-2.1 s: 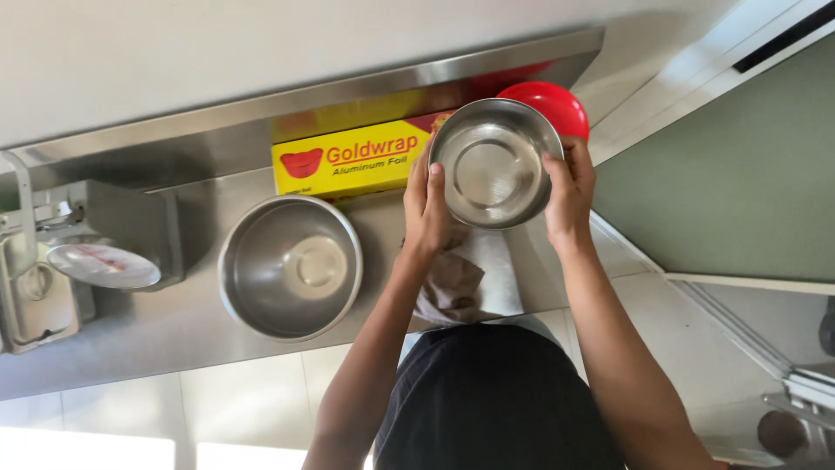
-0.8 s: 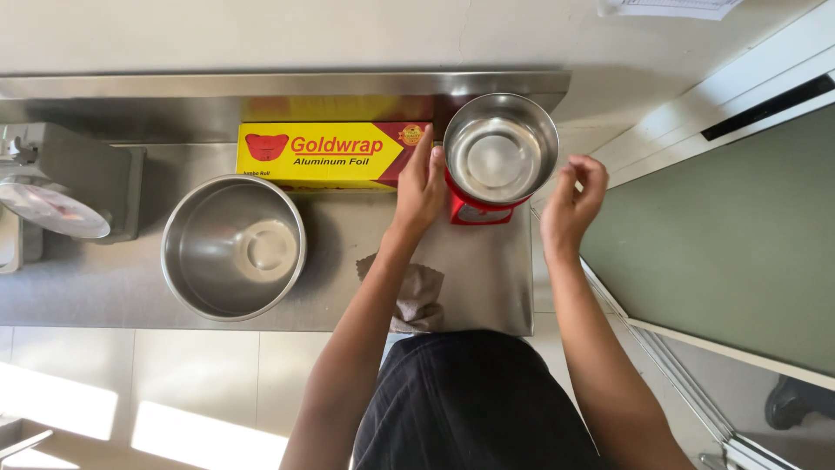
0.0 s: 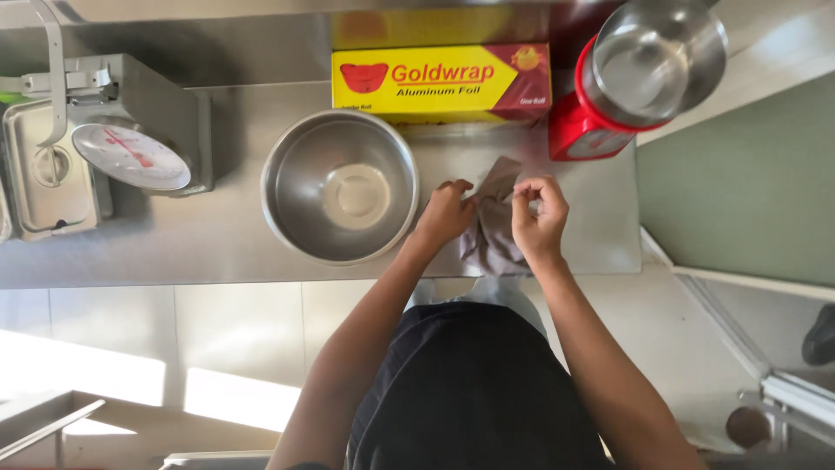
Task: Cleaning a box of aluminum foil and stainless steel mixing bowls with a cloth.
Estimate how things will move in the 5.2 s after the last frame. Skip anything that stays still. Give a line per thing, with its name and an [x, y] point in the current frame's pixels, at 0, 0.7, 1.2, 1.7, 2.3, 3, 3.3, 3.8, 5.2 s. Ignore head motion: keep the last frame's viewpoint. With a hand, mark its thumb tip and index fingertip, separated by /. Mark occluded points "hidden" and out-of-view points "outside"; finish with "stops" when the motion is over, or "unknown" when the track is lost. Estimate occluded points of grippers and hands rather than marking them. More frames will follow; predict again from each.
gray-brown cleaning cloth: [493, 222] [490, 218] [531, 227] [568, 232] [506, 242] [368, 295] [328, 321] [362, 312] [532, 207]
left hand: [477, 199]/[471, 185] [475, 205]/[477, 204] [547, 190]/[549, 177] [570, 232]/[542, 188] [477, 254]/[467, 218] [285, 333]/[289, 316] [234, 374]/[230, 359] [281, 363]/[268, 343] [480, 188]/[478, 182]
right hand: [521, 187]/[522, 188] [500, 220]/[503, 205] [540, 238]/[554, 210] [634, 199]/[575, 205] [524, 259]/[516, 242] [419, 265]/[406, 270] [364, 295]/[358, 281] [411, 301]/[403, 291] [622, 190]/[631, 182]

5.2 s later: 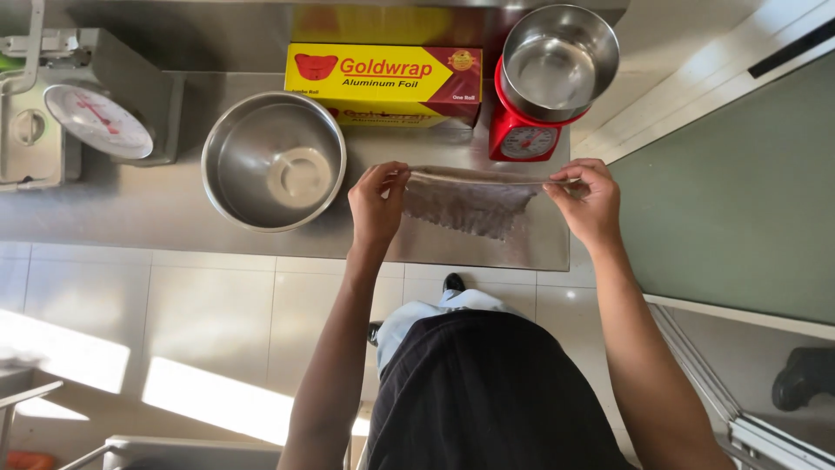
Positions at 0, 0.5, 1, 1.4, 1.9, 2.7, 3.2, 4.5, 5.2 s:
gray-brown cleaning cloth: [470, 200] [486, 193] [460, 191] [457, 194] [458, 197] [471, 224] [452, 220] [318, 151] [325, 152]
large stainless steel mixing bowl: [274, 162] [274, 162] [274, 162] [274, 162] [274, 162] [274, 162] [274, 162] [274, 162] [316, 176]
left hand: [404, 171]/[403, 164] [399, 165]/[398, 158] [401, 190]/[393, 179] [411, 204]/[396, 192] [411, 210]/[408, 204] [417, 218]/[406, 212] [422, 204]/[411, 191] [278, 140]/[272, 134] [253, 153]/[248, 133]
right hand: [548, 184]/[556, 176] [559, 166]/[563, 158] [520, 221]/[520, 194] [494, 199]/[520, 175] [509, 206]/[527, 183] [519, 211]/[530, 216] [477, 211]/[477, 196] [331, 138]/[333, 133] [322, 178]/[333, 151]

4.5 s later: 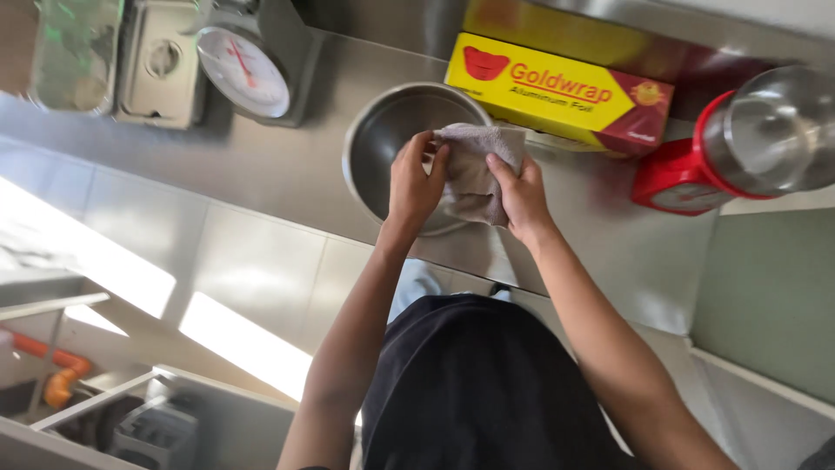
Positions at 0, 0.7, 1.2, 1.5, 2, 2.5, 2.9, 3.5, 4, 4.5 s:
gray-brown cleaning cloth: [475, 170] [444, 153] [435, 160] [399, 175] [439, 189] [444, 194] [492, 216] [480, 234] [477, 232] [495, 234]
large stainless steel mixing bowl: [407, 154] [434, 179] [431, 181] [432, 175] [452, 194] [477, 199] [490, 207] [482, 216] [501, 232] [488, 236]
left hand: [442, 150]/[433, 140] [380, 142]/[381, 120] [379, 139]/[383, 115] [374, 142]/[381, 115] [395, 154]/[391, 143] [418, 166]/[421, 159] [423, 186]/[425, 179] [429, 230]/[413, 225] [452, 205]/[457, 182] [444, 204]/[474, 168]
right hand: [493, 159]/[490, 151] [434, 181]/[451, 155] [420, 185]/[438, 171] [405, 187]/[405, 160] [438, 214]/[442, 191] [446, 214]/[448, 186] [490, 235]/[495, 213] [484, 248]/[482, 232] [485, 243]/[479, 231] [492, 254]/[485, 231]

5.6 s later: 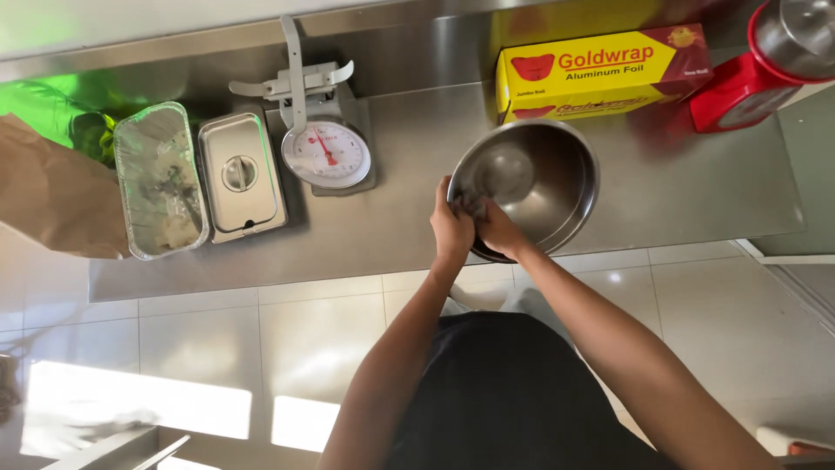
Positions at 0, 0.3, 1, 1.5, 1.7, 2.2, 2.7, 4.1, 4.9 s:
gray-brown cleaning cloth: [471, 206] [463, 253] [454, 184] [479, 204] [516, 164] [524, 231] [581, 221] [573, 202] [487, 229]
large stainless steel mixing bowl: [523, 191] [496, 220] [502, 190] [503, 190] [526, 189] [567, 180] [657, 168] [593, 206] [516, 203]
left hand: [455, 201]/[450, 175] [438, 212]/[425, 197] [440, 192]/[427, 165] [441, 197]/[430, 165] [463, 200]/[449, 166] [505, 170]/[517, 127] [628, 165]/[642, 122] [541, 211]/[544, 158] [465, 225]/[490, 179]
right hand: [469, 223]/[462, 206] [476, 252]/[462, 237] [452, 193]/[453, 177] [488, 220]/[488, 202] [522, 179]/[536, 152] [536, 236]/[519, 222] [585, 230]/[574, 197] [574, 232]/[565, 216] [479, 240]/[477, 218]

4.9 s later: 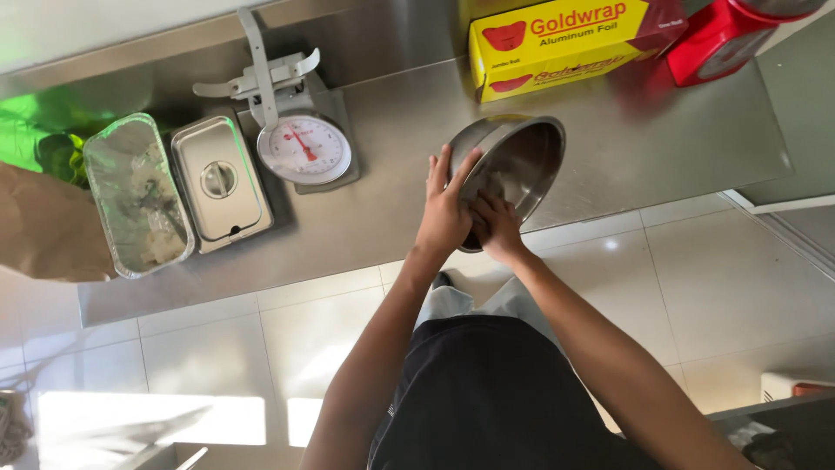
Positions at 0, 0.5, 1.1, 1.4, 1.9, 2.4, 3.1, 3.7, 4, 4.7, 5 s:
gray-brown cleaning cloth: [480, 209] [505, 174] [474, 177] [550, 148] [608, 136] [668, 102] [628, 49] [565, 61] [533, 83] [507, 107] [466, 115]
large stainless steel mixing bowl: [506, 176] [495, 186] [463, 182] [452, 171] [479, 145] [577, 103] [605, 115] [535, 145] [500, 155] [498, 176] [478, 187]
left hand: [456, 206]/[476, 154] [447, 179]/[462, 124] [399, 189]/[386, 153] [390, 187]/[379, 156] [542, 185]/[540, 162] [606, 109]/[589, 119] [600, 115]/[587, 140] [507, 127]/[506, 155] [440, 165]/[445, 188] [444, 176]/[450, 186] [436, 148]/[442, 145]
right hand: [473, 221]/[469, 199] [514, 202]/[502, 188] [499, 175]/[498, 162] [600, 124]/[563, 115] [648, 127]/[620, 113] [723, 75]/[675, 67] [646, 46]/[625, 17] [564, 76]/[558, 36] [538, 87]/[528, 61] [494, 130]/[495, 94] [448, 158]/[444, 123]

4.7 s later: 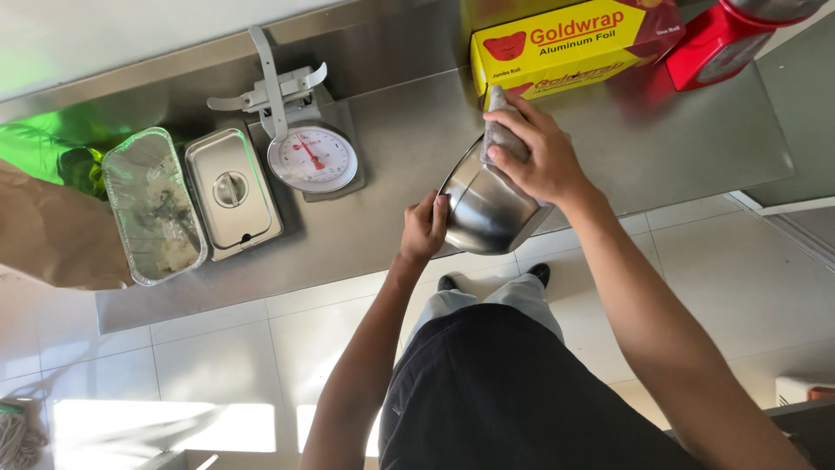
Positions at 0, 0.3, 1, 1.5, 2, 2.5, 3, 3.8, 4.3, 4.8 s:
gray-brown cleaning cloth: [502, 131] [463, 138] [491, 137] [465, 126] [435, 154] [428, 160] [470, 143] [501, 111] [478, 149] [514, 138]
large stainless steel mixing bowl: [496, 196] [476, 207] [460, 191] [452, 183] [454, 177] [444, 183] [433, 177] [480, 180] [476, 204] [461, 200]
left hand: [441, 196]/[448, 205] [433, 169]/[439, 166] [400, 155]/[409, 187] [381, 155]/[395, 183] [378, 158]/[397, 181] [366, 174]/[386, 189] [367, 174]/[389, 189] [415, 177]/[425, 199] [437, 159]/[442, 173] [376, 190]/[388, 200]
right hand: [490, 153]/[490, 118] [445, 180]/[441, 146] [500, 137]/[489, 121] [467, 124]/[457, 107] [424, 192]/[415, 160] [427, 190]/[420, 154] [466, 158]/[479, 121] [499, 102]/[496, 112] [460, 141]/[474, 144] [516, 125]/[501, 137]

